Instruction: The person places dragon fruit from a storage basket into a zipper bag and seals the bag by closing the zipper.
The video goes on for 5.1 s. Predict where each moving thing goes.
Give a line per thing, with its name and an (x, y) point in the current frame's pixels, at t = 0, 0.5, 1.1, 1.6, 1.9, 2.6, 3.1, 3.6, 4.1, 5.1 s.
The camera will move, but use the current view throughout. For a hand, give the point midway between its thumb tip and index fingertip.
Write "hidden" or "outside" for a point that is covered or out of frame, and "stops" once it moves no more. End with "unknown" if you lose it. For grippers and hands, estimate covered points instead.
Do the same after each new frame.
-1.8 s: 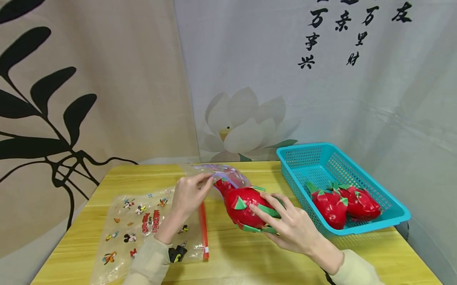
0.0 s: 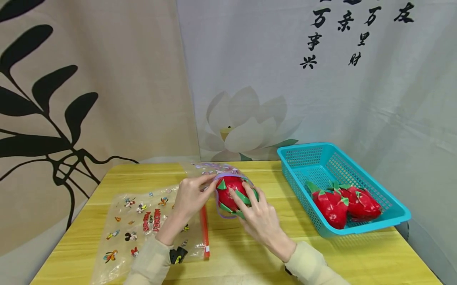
clear bag with purple zipper: (223, 173) (223, 172) (223, 173) (222, 173) (220, 173) (219, 172) (218, 172) (216, 172) (214, 172) (211, 172)
dragon fruit: (235, 195) (233, 192) (230, 196) (229, 193) (225, 188) (222, 188) (221, 185) (217, 184) (214, 183) (207, 179)
left hand: (213, 179) (213, 178) (212, 178) (214, 178) (212, 177) (208, 174) (209, 173) (204, 170) (203, 172) (193, 167)
right hand: (230, 202) (225, 202) (223, 205) (222, 199) (216, 192) (215, 196) (209, 191) (210, 193) (209, 191) (204, 185)

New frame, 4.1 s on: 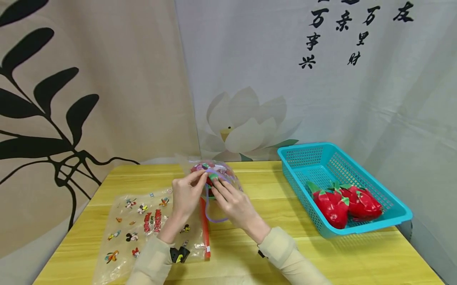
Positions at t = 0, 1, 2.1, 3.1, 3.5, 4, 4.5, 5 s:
clear bag with purple zipper: (214, 173) (211, 172) (209, 175) (210, 174) (212, 181) (220, 182) (220, 175) (227, 174)
dragon fruit: (214, 184) (207, 180) (209, 179) (196, 176) (201, 188) (213, 193) (206, 183) (213, 188)
dragon fruit: hidden hidden hidden (219, 173) (227, 174) (232, 176) (234, 172) (244, 178)
left hand: (203, 172) (193, 167) (196, 165) (175, 156) (178, 166) (197, 194) (185, 176) (183, 160)
right hand: (209, 191) (204, 186) (215, 184) (243, 166) (246, 160) (249, 160) (257, 147) (265, 138)

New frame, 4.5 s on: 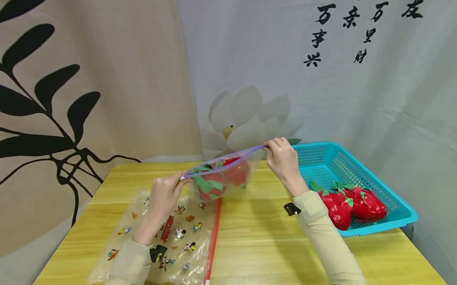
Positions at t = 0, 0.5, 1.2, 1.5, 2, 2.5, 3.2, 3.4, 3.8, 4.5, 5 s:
clear bag with purple zipper: (223, 175) (229, 174) (226, 184) (226, 186) (227, 186) (235, 185) (233, 184) (231, 184) (225, 189) stops
dragon fruit: (208, 183) (216, 188) (213, 194) (213, 195) (209, 197) (208, 200) (207, 204) (206, 205) (210, 198) stops
dragon fruit: (236, 172) (247, 178) (244, 182) (243, 182) (252, 186) (242, 184) (242, 184) (242, 184) (246, 181) (240, 184) (242, 185)
left hand: (187, 176) (185, 159) (178, 170) (176, 174) (175, 177) (175, 181) stops
right hand: (260, 146) (268, 137) (265, 151) (265, 156) (206, 173) (175, 181) (178, 183) (185, 182) (206, 175) (240, 165) (262, 164)

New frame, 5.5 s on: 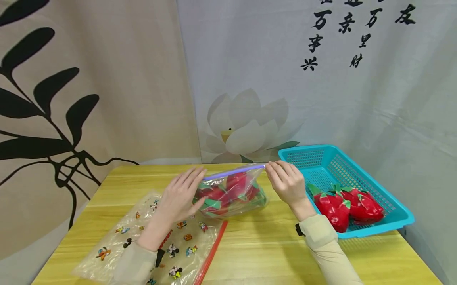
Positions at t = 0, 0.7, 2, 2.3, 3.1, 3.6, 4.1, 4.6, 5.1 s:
clear bag with purple zipper: (228, 192) (229, 193) (188, 171) (164, 170) (131, 177) (129, 183) (131, 188) stops
cartoon bag with red zipper: (160, 241) (160, 241) (160, 241) (160, 241) (160, 241) (160, 241) (160, 241) (157, 243) (170, 241)
dragon fruit: (213, 199) (217, 200) (176, 173) (152, 173) (122, 179) (122, 184) stops
dragon fruit: (241, 187) (242, 188) (202, 167) (179, 165) (150, 169) (150, 175) (153, 179) stops
left hand: (203, 182) (228, 201) (180, 171) (154, 169) (128, 184) (134, 193) (153, 209) (208, 244) (220, 248)
right hand: (262, 165) (281, 181) (296, 188) stops

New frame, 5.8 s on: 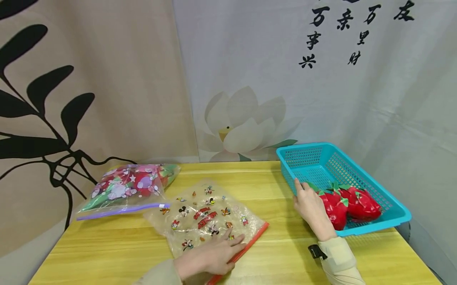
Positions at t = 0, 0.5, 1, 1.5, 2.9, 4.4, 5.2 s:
cartoon bag with red zipper: (206, 223) (220, 221) (225, 211) (223, 202) (224, 187) (232, 187) (234, 187)
left hand: (238, 256) (237, 262) (232, 248) (210, 229) (206, 199) (211, 182) (210, 180)
right hand: (290, 186) (290, 186) (290, 186) (290, 186) (245, 204) (238, 212) (243, 211)

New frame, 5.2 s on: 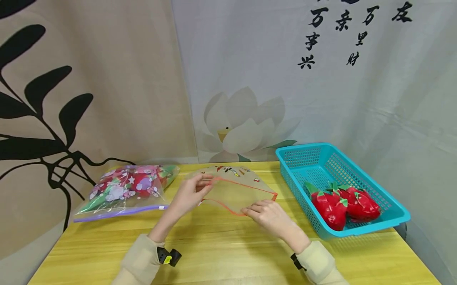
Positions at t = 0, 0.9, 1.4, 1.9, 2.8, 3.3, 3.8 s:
right hand: (243, 212) (238, 215) (242, 210) (286, 177) (340, 201) (339, 201) (341, 194)

